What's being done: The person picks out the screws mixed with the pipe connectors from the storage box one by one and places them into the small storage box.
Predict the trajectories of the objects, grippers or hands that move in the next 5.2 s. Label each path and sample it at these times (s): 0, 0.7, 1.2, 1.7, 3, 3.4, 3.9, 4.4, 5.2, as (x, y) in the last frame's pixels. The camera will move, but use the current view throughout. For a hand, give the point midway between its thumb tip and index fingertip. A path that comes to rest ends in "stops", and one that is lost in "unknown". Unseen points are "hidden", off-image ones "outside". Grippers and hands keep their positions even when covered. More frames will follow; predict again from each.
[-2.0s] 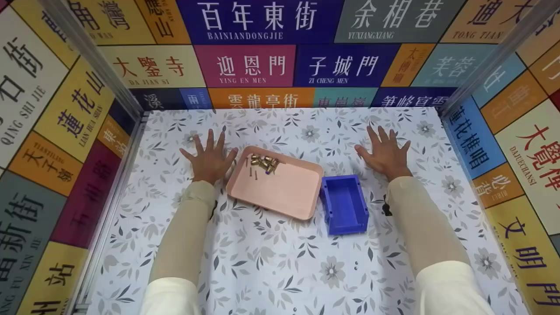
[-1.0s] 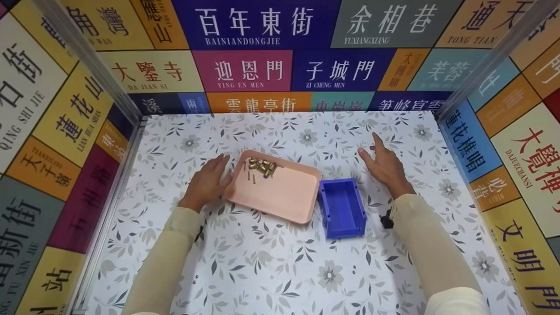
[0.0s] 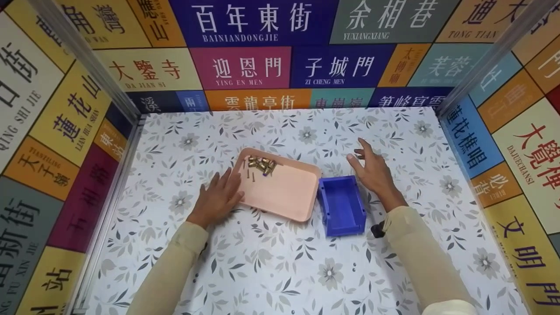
right hand: (358, 143) (343, 147) (338, 148) (335, 147) (312, 149) (302, 154) (294, 156) (286, 158) (282, 163)

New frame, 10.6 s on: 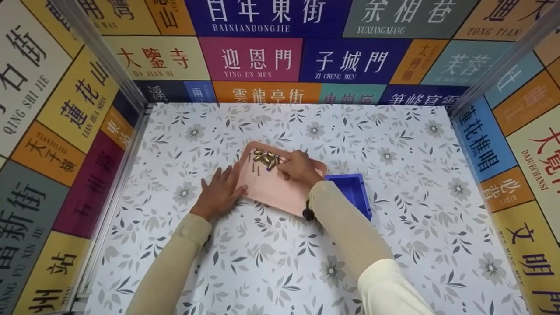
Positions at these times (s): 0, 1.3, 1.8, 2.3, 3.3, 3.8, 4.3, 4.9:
small brass screw: (277, 167) (306, 152) (329, 152) (345, 163) (353, 177) (355, 179) hidden hidden
right hand: (288, 167) (315, 150) (337, 152) (352, 163) (361, 175) (362, 177) (362, 178) (357, 175)

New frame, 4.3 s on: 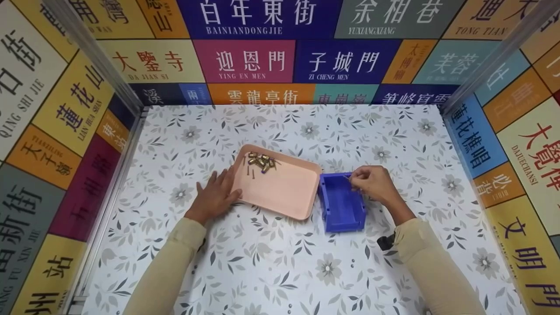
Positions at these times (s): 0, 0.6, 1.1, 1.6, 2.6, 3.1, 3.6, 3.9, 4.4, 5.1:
right hand: (356, 176) (351, 173) (330, 164) (304, 154) (285, 151) (282, 154) (281, 156) (281, 157) (281, 158) (280, 162)

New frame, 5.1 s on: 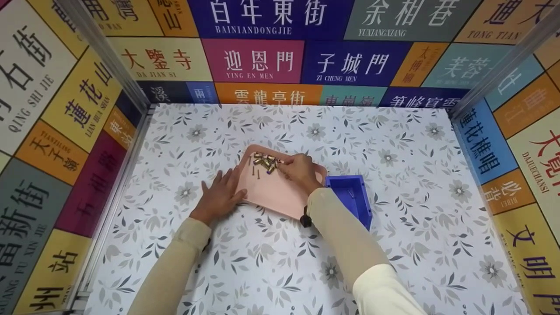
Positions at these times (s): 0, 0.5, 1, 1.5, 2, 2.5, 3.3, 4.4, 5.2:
small brass screw: hidden (281, 165) (281, 165) (281, 165) (283, 163) (289, 161) (306, 154) (340, 168) (351, 185)
right hand: (286, 163) (286, 166) (289, 167) (290, 167) (293, 165) (297, 160) (314, 154) (347, 169) (358, 186)

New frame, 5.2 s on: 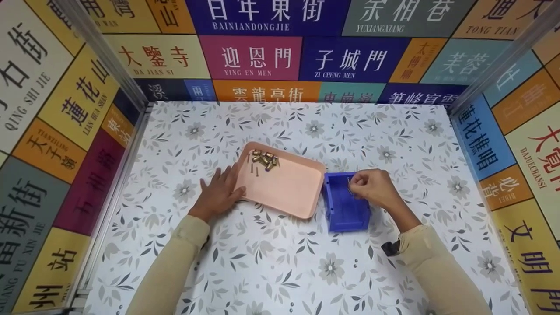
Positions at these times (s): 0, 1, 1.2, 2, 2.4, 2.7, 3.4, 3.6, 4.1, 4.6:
right hand: (357, 183) (358, 188) (358, 188) (358, 187) (355, 185) (345, 175) (324, 159) (319, 154) (301, 148) (291, 150)

